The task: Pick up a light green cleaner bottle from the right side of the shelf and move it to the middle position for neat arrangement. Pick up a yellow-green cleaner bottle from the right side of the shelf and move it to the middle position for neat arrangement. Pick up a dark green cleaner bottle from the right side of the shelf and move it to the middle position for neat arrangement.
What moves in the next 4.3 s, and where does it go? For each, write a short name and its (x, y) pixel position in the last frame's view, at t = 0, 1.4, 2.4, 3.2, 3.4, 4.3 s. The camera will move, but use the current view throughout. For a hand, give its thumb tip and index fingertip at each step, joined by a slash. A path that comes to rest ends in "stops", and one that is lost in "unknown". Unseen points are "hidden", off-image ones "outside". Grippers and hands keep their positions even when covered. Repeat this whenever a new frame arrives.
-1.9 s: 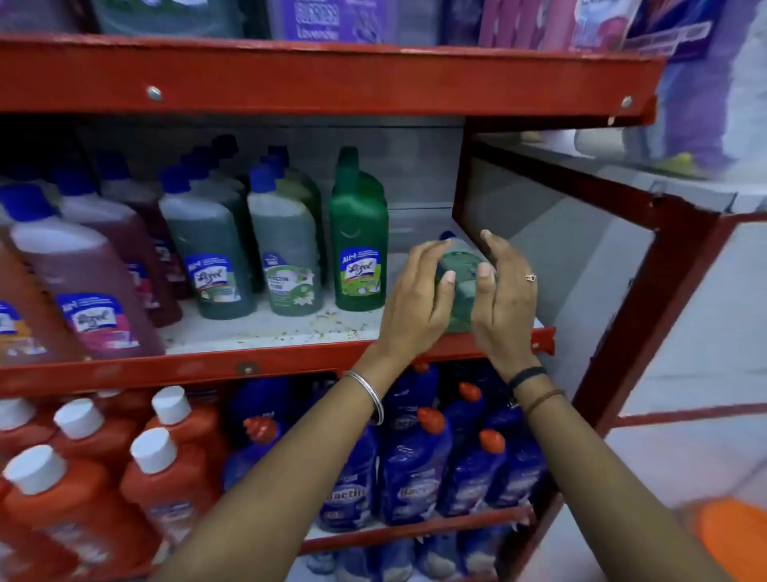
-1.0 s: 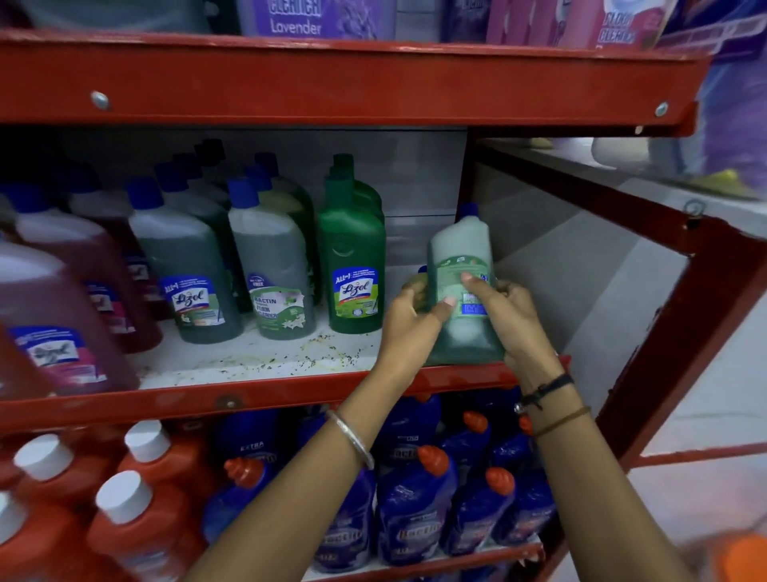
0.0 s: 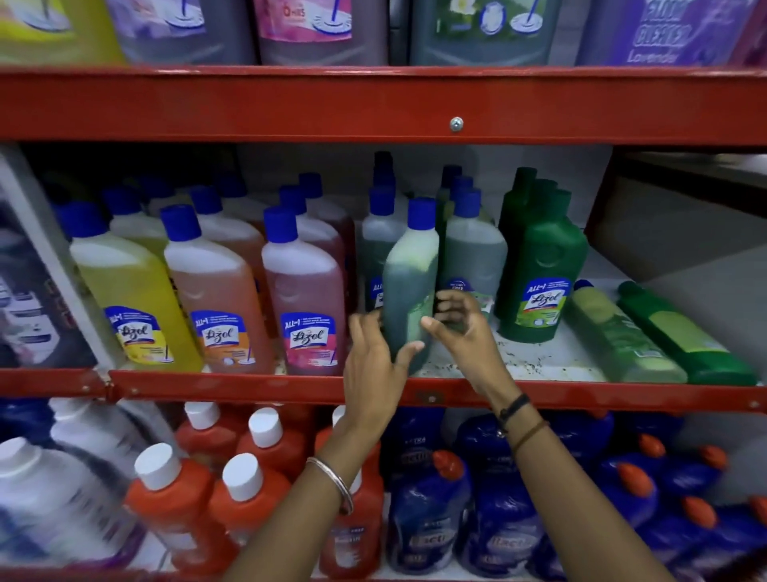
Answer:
grey-green Lizol bottle with blue cap: (410, 288) (391, 293) stops
yellow-green Bactin bottle with blue cap: (620, 336) (618, 328) (627, 296) (490, 287) (483, 292) (481, 295)
left hand: (421, 339)/(385, 313) (602, 345)/(580, 327) (616, 346)/(585, 309) (484, 349)/(465, 334) (472, 365)/(462, 330) (631, 331)/(610, 312)
right hand: (423, 318)/(435, 297) (635, 344)/(657, 343) (622, 330)/(634, 313) (466, 321)/(477, 304) (473, 319)/(490, 296) (662, 304)/(661, 307)

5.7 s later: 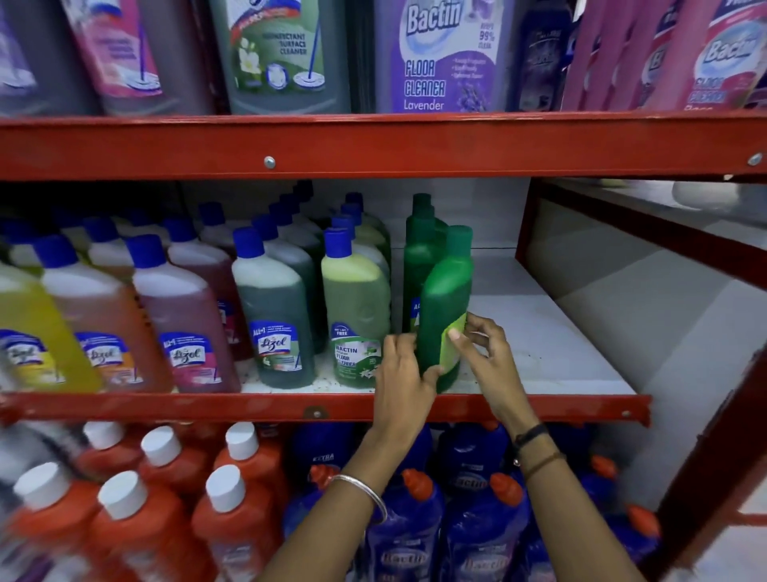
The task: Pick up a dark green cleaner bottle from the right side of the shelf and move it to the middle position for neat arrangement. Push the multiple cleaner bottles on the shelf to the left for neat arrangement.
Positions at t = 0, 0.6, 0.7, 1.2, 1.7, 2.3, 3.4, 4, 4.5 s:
left hand: (441, 365)/(420, 336) (416, 370)/(401, 320) (417, 373)/(401, 317) (414, 393)/(409, 321) (322, 341)/(324, 319) (314, 356)/(320, 319) (221, 344)/(264, 338) (151, 364)/(165, 348) (42, 346)/(95, 334)
right hand: (449, 333)/(458, 315) (454, 328)/(450, 310) (460, 324)/(453, 311) (478, 335)/(457, 341) (388, 362)/(390, 333) (386, 325)/(385, 319) (292, 345)/(305, 341) (177, 355)/(205, 355) (88, 353)/(142, 340)

